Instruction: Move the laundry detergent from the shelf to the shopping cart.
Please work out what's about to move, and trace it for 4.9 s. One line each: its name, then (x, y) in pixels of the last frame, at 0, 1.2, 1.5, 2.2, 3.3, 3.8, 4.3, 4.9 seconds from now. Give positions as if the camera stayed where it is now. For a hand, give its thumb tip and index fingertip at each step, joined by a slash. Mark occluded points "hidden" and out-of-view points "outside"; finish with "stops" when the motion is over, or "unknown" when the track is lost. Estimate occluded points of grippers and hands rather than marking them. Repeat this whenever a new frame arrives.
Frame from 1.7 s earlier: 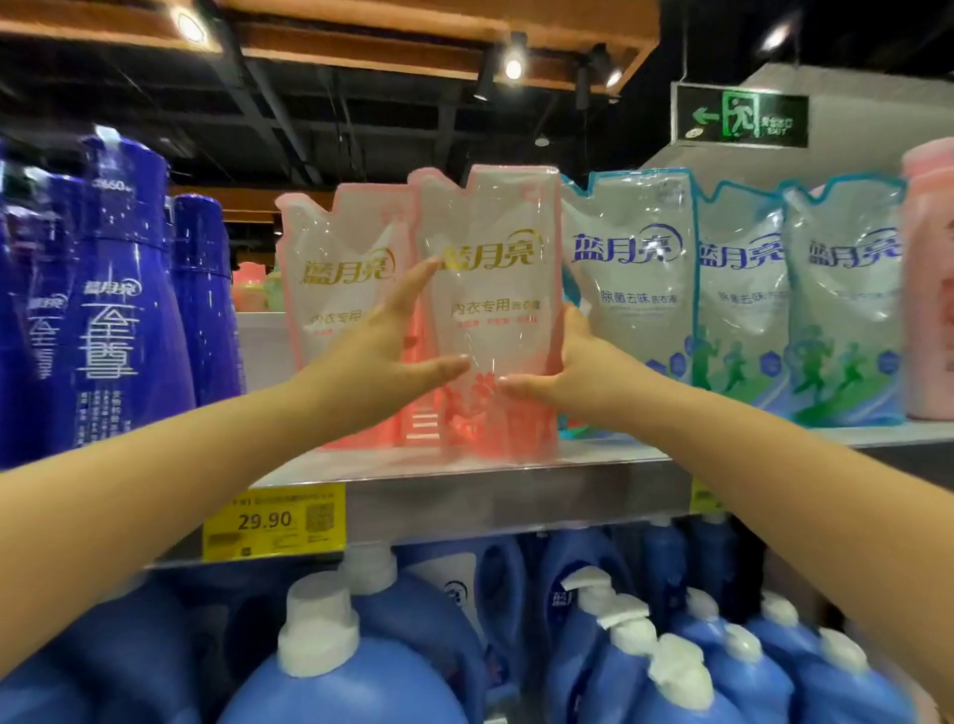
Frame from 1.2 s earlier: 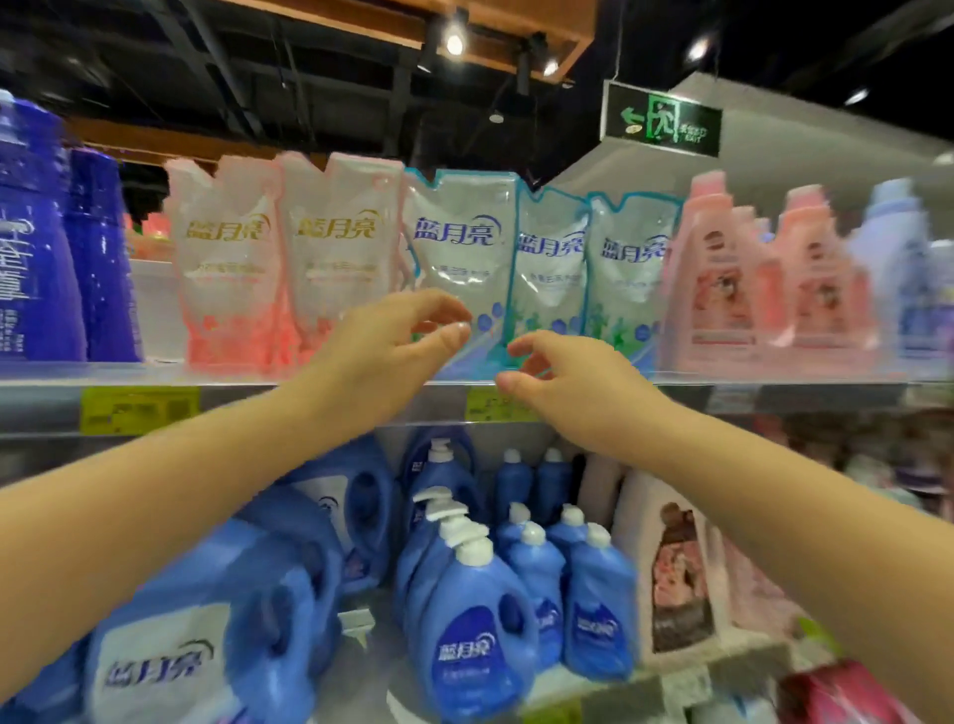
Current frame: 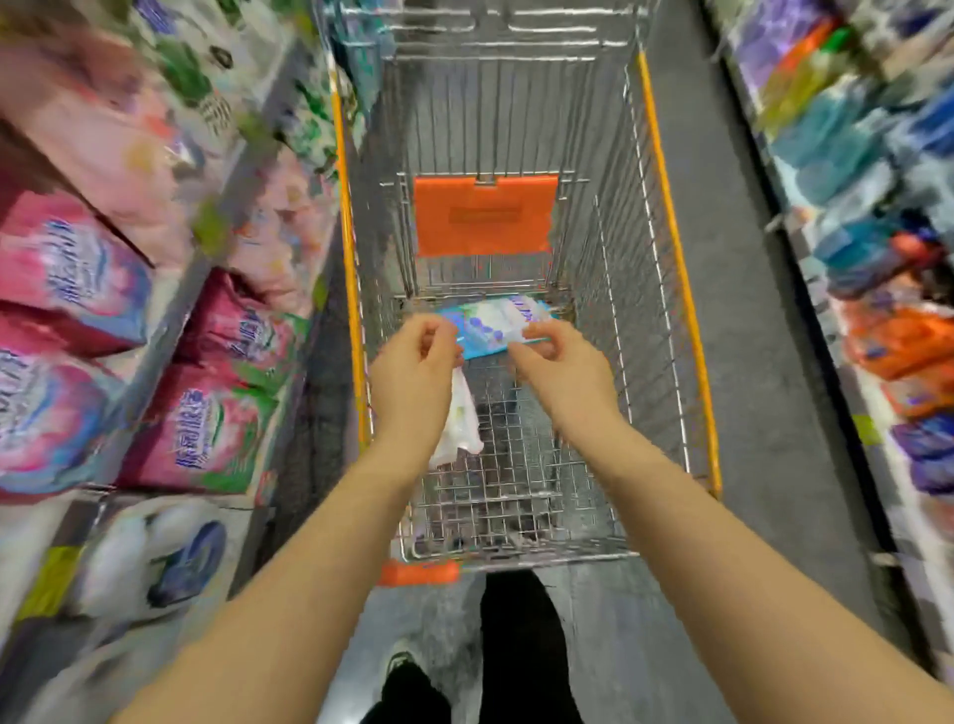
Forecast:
pink and white detergent pouch: (456, 415) (430, 400) (451, 384) (419, 357) hidden hidden hidden hidden
left hand: (445, 331)/(461, 339) (439, 420)/(422, 440) (461, 394)/(458, 399) (373, 371)/(345, 357) unknown
right hand: (504, 342)/(510, 336) (463, 434)/(457, 440) (474, 389)/(469, 393) (445, 326)/(445, 339) unknown

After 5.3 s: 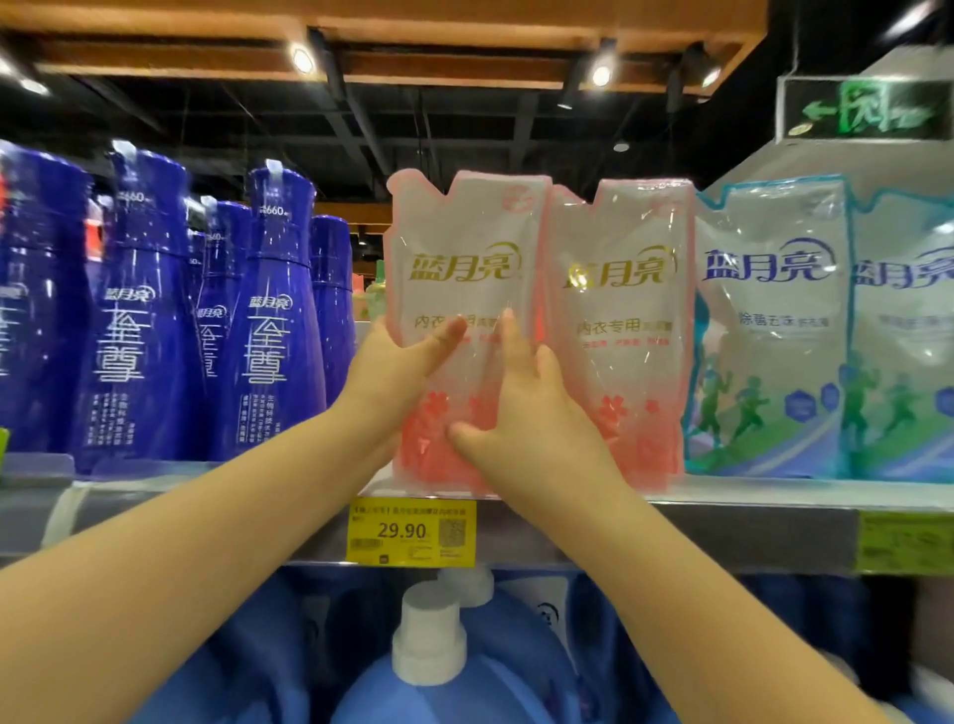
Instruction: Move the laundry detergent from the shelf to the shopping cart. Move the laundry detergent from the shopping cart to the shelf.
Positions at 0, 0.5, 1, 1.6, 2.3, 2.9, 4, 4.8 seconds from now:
left hand: (476, 318)/(438, 305) (481, 369)/(407, 317) (472, 354)/(392, 253) (876, 459)/(934, 475) unknown
right hand: (450, 420)/(504, 291) (452, 417)/(496, 300) (476, 403)/(527, 317) outside unknown

